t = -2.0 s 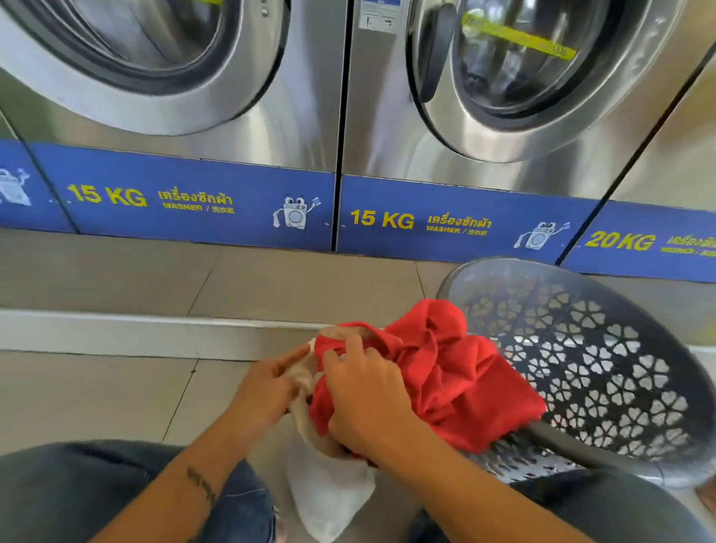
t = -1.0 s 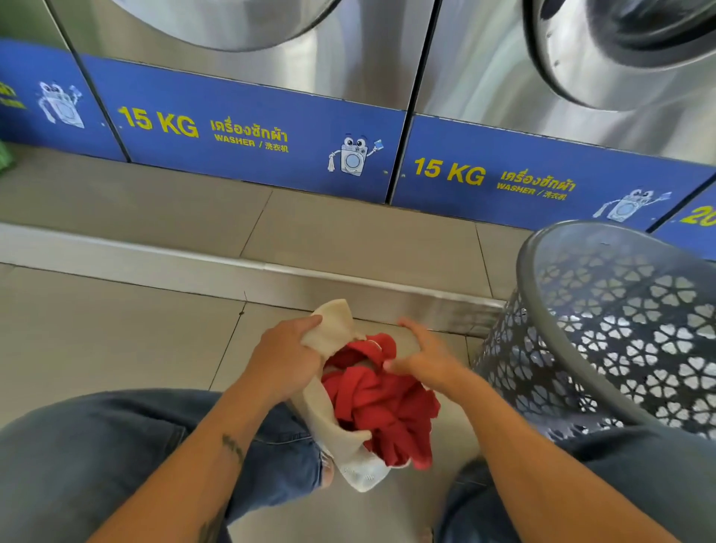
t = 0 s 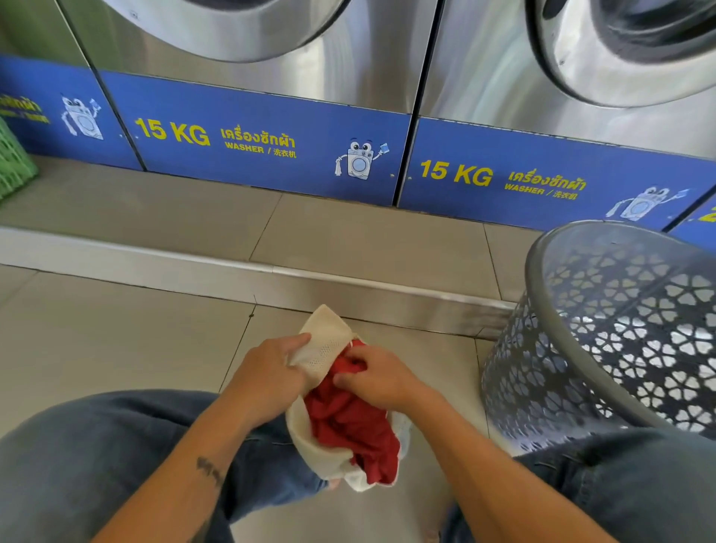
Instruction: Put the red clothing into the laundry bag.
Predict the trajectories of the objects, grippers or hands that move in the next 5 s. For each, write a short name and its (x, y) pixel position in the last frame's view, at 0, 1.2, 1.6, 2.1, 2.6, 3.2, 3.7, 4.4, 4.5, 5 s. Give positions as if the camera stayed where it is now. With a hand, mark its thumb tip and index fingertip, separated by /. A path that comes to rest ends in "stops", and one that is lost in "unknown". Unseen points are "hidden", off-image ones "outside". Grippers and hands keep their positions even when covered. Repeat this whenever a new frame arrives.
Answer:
red garment: (352, 416) (365, 389) (362, 386) (367, 393) (367, 393) (350, 389) (344, 396) (371, 408) (372, 409) (363, 419)
white mesh laundry bag: (322, 420) (344, 415) (343, 424) (347, 429) (348, 430) (334, 421) (334, 419) (343, 409) (342, 411) (338, 430)
left hand: (302, 364)/(312, 326) (312, 343)/(323, 305) (324, 360)/(324, 313) (327, 368)/(337, 319) (326, 362)/(331, 315) (321, 358)/(335, 318) (321, 361)/(335, 322) (334, 362)/(334, 316) (334, 352)/(337, 320) (344, 334)/(359, 306)
right hand: (332, 379)/(334, 365) (402, 418)/(398, 409) (392, 415)/(390, 405) (411, 405)/(414, 397) (405, 352)/(392, 337) (355, 434)/(344, 398) (354, 383)/(350, 356) (392, 334)/(382, 328) (397, 335)/(382, 314) (375, 352)/(371, 357)

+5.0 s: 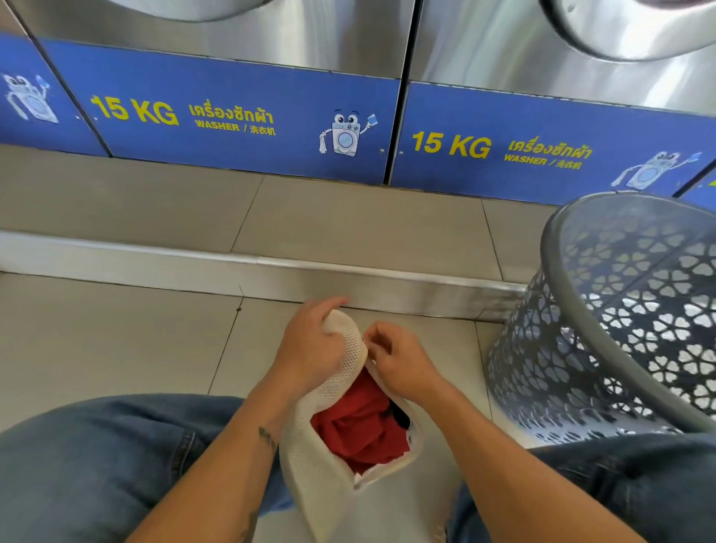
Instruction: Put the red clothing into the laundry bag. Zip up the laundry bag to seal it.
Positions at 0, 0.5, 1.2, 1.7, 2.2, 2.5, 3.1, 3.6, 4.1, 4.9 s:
red garment: (360, 423) (357, 441) hidden hidden hidden hidden hidden hidden hidden hidden
white mesh laundry bag: (333, 437) (329, 467) (323, 415) (308, 387) (309, 385) (314, 382) (310, 387) (302, 385) (304, 389) (308, 383)
left hand: (335, 332)/(350, 300) (351, 367)/(363, 355) (269, 337)/(285, 335) (373, 396)/(383, 386) (363, 449)/(369, 408) (367, 418)/(367, 415) (357, 400)/(376, 396) (347, 383)/(357, 387) (340, 388)/(353, 396) (348, 397)/(355, 382)
right hand: (370, 348)/(366, 354) (369, 365)/(367, 368) (401, 402)/(398, 404) (399, 420)/(392, 410) (387, 425)/(384, 421) (386, 427)/(381, 425) (380, 435)/(384, 440) (364, 434)/(362, 438) (357, 435)/(355, 444) (357, 422)/(353, 417)

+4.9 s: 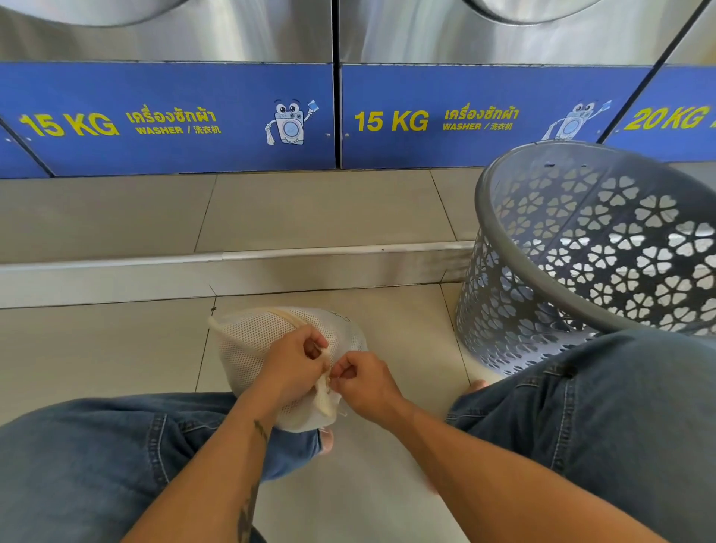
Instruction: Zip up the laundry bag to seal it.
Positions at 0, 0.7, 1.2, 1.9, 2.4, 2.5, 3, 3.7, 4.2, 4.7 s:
left hand: (324, 362)/(328, 347) (307, 352)/(313, 338) (309, 348)/(312, 334) (315, 379)/(314, 339) (317, 383)/(318, 347) (318, 375)/(320, 348) (317, 355)/(317, 352) (322, 363)/(322, 361) (320, 344)/(323, 361) (315, 345)/(315, 361)
right hand: (337, 383)/(332, 379) (318, 399)/(316, 366) (330, 371)/(317, 365) (327, 381)/(323, 363) (323, 374)/(327, 359) (320, 374)/(326, 358) (322, 376)/(314, 365) (335, 373)/(328, 374) (333, 375)/(320, 362) (326, 384)/(315, 365)

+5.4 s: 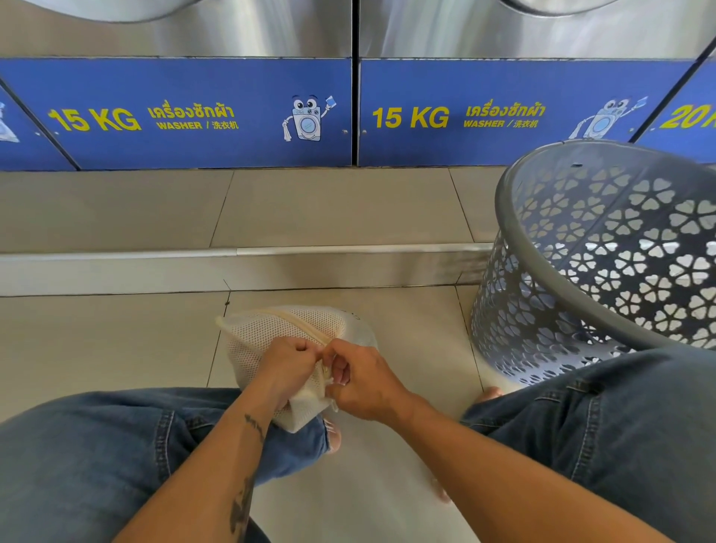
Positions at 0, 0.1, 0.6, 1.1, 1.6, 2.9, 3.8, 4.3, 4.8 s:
white mesh laundry bag: (293, 353) (294, 353) (295, 354) (296, 351) (294, 351) (283, 356) (292, 353) (365, 391) (369, 382)
left hand: (322, 349)/(324, 363) (321, 350)/(325, 364) (323, 350)/(323, 366) (315, 346)/(321, 362) (316, 341)/(322, 358) (332, 343)/(338, 328) (332, 339)/(330, 339) (373, 376)/(371, 352) (341, 326)/(339, 293)
right hand: (334, 393)/(327, 371) (332, 394)/(328, 373) (331, 389)/(327, 376) (329, 394)/(324, 374) (340, 381)/(326, 368) (346, 395)/(341, 392) (374, 374)/(377, 373) (434, 354)/(442, 352) (380, 361)/(408, 327)

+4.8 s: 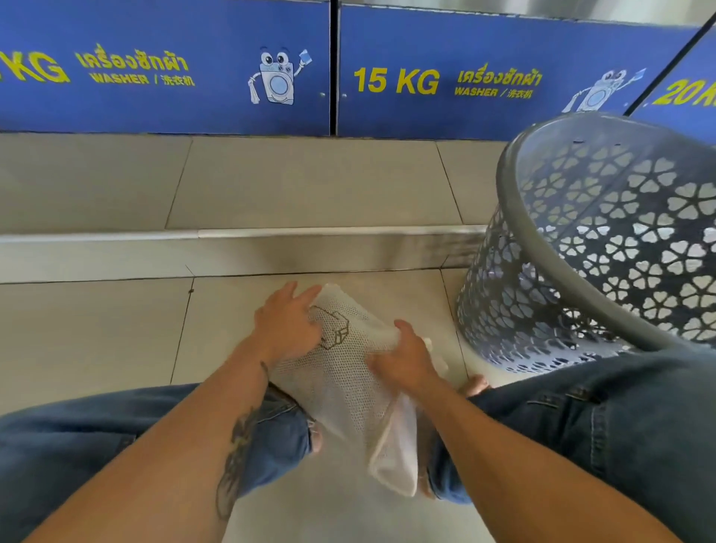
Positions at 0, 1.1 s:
white mesh laundry bag: (352, 381) (336, 272)
left hand: (321, 320)/(317, 282) (315, 278)/(289, 198)
right hand: (364, 358)/(394, 318) (376, 287)/(381, 238)

